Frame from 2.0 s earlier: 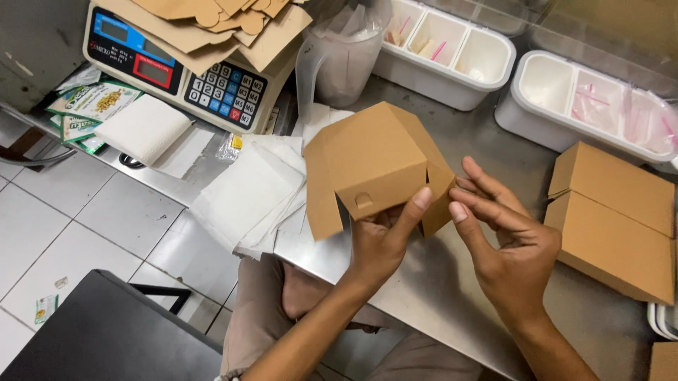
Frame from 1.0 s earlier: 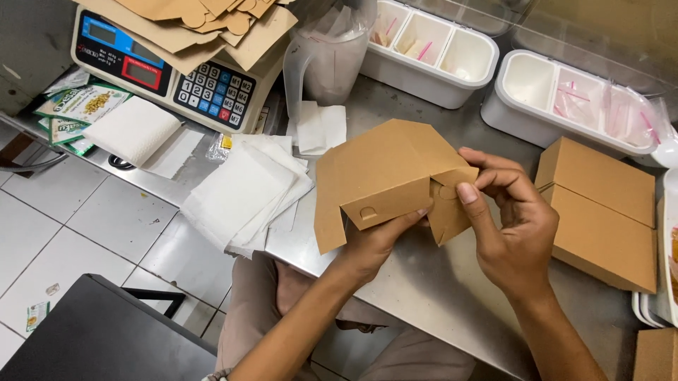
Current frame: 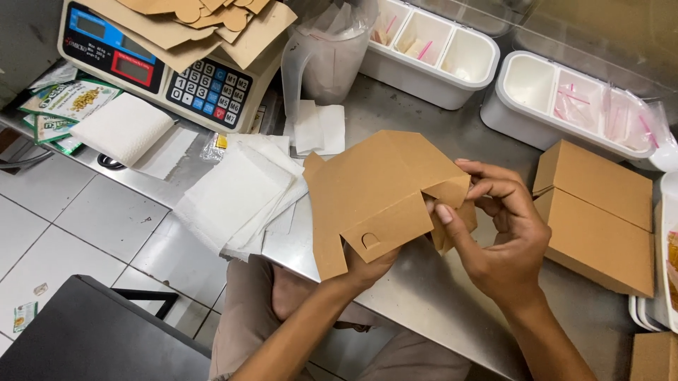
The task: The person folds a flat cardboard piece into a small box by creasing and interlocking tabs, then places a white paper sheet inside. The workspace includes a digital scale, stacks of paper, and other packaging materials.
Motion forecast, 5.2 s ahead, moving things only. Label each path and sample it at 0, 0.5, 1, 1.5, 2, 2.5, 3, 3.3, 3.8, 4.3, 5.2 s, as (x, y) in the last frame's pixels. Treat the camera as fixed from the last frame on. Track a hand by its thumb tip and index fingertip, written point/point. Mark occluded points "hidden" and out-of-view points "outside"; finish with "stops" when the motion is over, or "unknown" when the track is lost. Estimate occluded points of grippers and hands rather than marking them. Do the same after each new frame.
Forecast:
brown cardboard box: (386, 195) (388, 199) (384, 200) (385, 205) (399, 192) (406, 196) (407, 191) (411, 189) (407, 187) (414, 186) (462, 170)
left hand: (414, 200)/(417, 195) (360, 199)/(362, 194) (355, 207)/(357, 198) (403, 201)/(401, 186) (431, 207)/(425, 184) (444, 230)/(434, 183) (443, 226)/(425, 174) (445, 226)/(424, 172) (448, 222)/(420, 169) (447, 227)/(442, 206) (474, 280)/(482, 220)
right hand: (442, 206)/(467, 198) (461, 195)/(479, 193) (465, 194)/(468, 200) (473, 201)/(471, 212) (436, 261)/(472, 158) (431, 233)/(461, 170) (440, 228)/(459, 170) (442, 216)/(458, 172) (432, 218)/(455, 172) (448, 228)/(464, 159) (491, 201)/(523, 137)

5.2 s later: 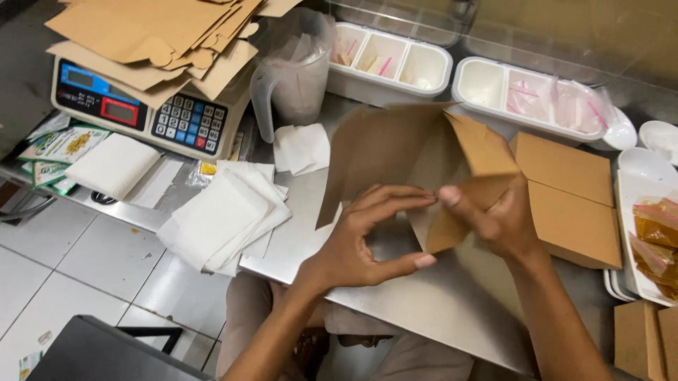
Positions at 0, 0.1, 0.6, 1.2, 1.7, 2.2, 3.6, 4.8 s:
brown cardboard box: (418, 164) (416, 149) (459, 126) (445, 118) (444, 130) (444, 126) (444, 175) (447, 174)
left hand: (433, 259)/(432, 204) (441, 256)/(446, 218) (441, 101)/(444, 97) (440, 140)/(442, 111) (447, 151)/(458, 128) (449, 154)/(456, 139) (426, 239)/(440, 243) (410, 118)/(412, 110)
right hand: (445, 188)/(467, 129) (466, 176)/(470, 158) (495, 157)/(518, 132) (469, 160)/(473, 151) (482, 149)/(490, 150) (492, 149)/(494, 145) (533, 148)/(520, 144) (489, 169)/(513, 133)

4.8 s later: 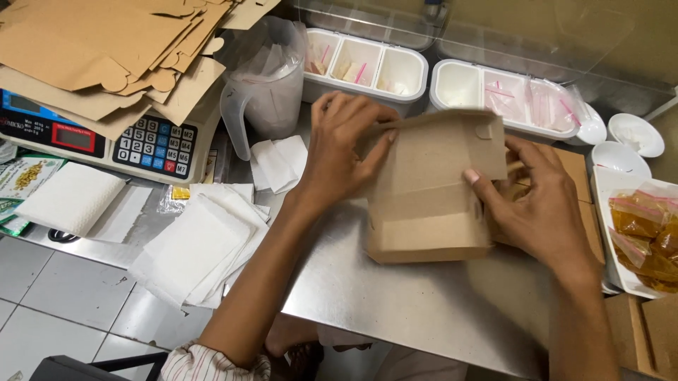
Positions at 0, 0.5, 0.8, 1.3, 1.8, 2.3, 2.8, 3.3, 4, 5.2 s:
brown cardboard box: (434, 185) (413, 155) (389, 144) (402, 136) (406, 134) (402, 134) (389, 143) (386, 139) (387, 147) (383, 137)
left hand: (393, 131)/(395, 123) (437, 176)/(416, 188) (438, 165)/(425, 165) (433, 159)/(434, 149) (435, 161)/(427, 152) (430, 166)/(432, 155) (441, 171)/(433, 163) (439, 170)/(431, 163) (438, 174)/(434, 168) (441, 168)/(432, 151)
right hand: (475, 178)/(496, 140) (476, 167)/(467, 151) (453, 167)/(458, 158) (463, 164)/(459, 162) (465, 164)/(465, 162) (454, 167)/(457, 166) (451, 162)/(457, 157) (446, 165)/(449, 158) (447, 168)/(452, 157) (435, 178)/(434, 156)

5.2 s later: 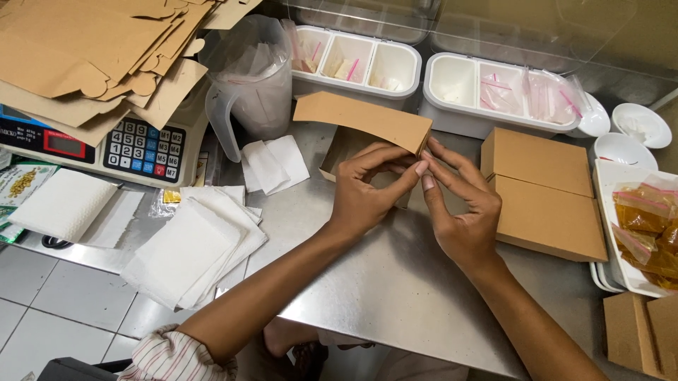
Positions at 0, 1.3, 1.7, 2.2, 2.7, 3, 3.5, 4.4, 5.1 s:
brown cardboard box: (369, 135) (438, 168) (464, 174) (450, 163) (450, 156) (450, 153) (451, 155) (451, 158) (449, 161)
left hand: (429, 166)/(420, 149) (395, 166)/(359, 107) (408, 167)/(432, 150) (401, 176)/(427, 124) (416, 163)/(428, 143) (417, 162)/(429, 146) (429, 165)/(432, 149) (426, 166)/(430, 152) (427, 166)/(431, 155)
right hand: (424, 176)/(422, 153) (511, 149)/(515, 122) (528, 151)/(572, 97) (468, 174)/(449, 177) (465, 159)/(466, 157) (457, 161)/(458, 156) (446, 167)/(453, 159) (440, 171)/(449, 171) (437, 173)/(443, 172)

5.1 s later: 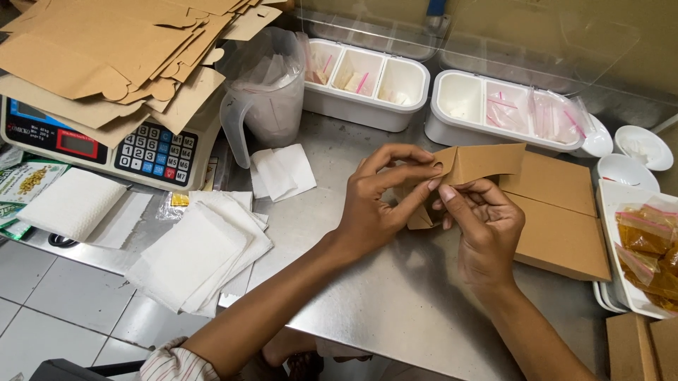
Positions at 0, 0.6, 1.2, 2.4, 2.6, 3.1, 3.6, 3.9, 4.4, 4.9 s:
brown cardboard box: (456, 176) (461, 172) (410, 173) (406, 187) (403, 187) (395, 184) (410, 174) (404, 175) (402, 165) (399, 167)
left hand: (435, 180)/(439, 169) (421, 167)/(423, 153) (366, 130)/(365, 120) (388, 138)/(378, 127) (377, 118)/(372, 124) (357, 117)/(348, 115) (363, 132)/(366, 130) (357, 134)/(358, 139) (355, 128)/(352, 137) (359, 128)/(356, 115)
right hand: (444, 187)/(449, 187) (443, 198)/(441, 168) (378, 250)/(376, 247) (385, 270)/(385, 267) (384, 270)/(385, 267) (383, 261)/(380, 260) (388, 236)/(375, 231) (387, 231)/(376, 224) (387, 219)/(376, 211) (386, 220)/(376, 216)

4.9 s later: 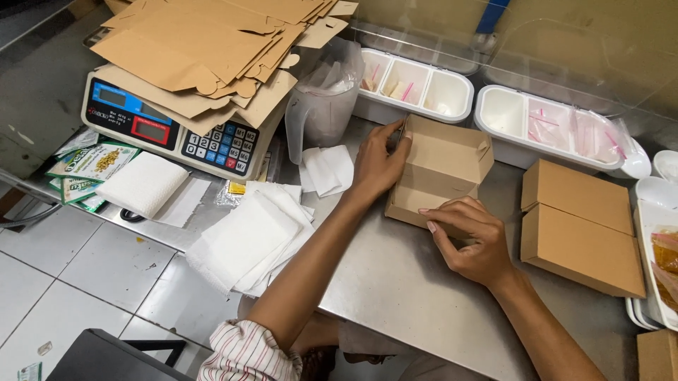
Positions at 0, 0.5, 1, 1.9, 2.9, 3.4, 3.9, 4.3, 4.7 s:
white paper sheet: (239, 238) (239, 238) (239, 238) (256, 237) (344, 215) (404, 253) (398, 264) stops
white paper sheet: hidden hidden hidden hidden (238, 239) (238, 239) (254, 237) (238, 230) (237, 214)
left hand: (408, 132)/(402, 120) (408, 129)/(403, 122) (430, 139)/(426, 111) (258, 211)/(271, 194) (352, 174)/(358, 169) (394, 239)/(399, 214) (242, 239)/(229, 219) (231, 208)/(229, 201) (253, 169)/(252, 166)
right hand: (430, 220)/(421, 215) (428, 218)/(419, 211) (424, 228)/(422, 213) (400, 244)/(393, 246) (436, 249)/(425, 232) (421, 249)/(418, 255) (413, 252)/(410, 246) stops

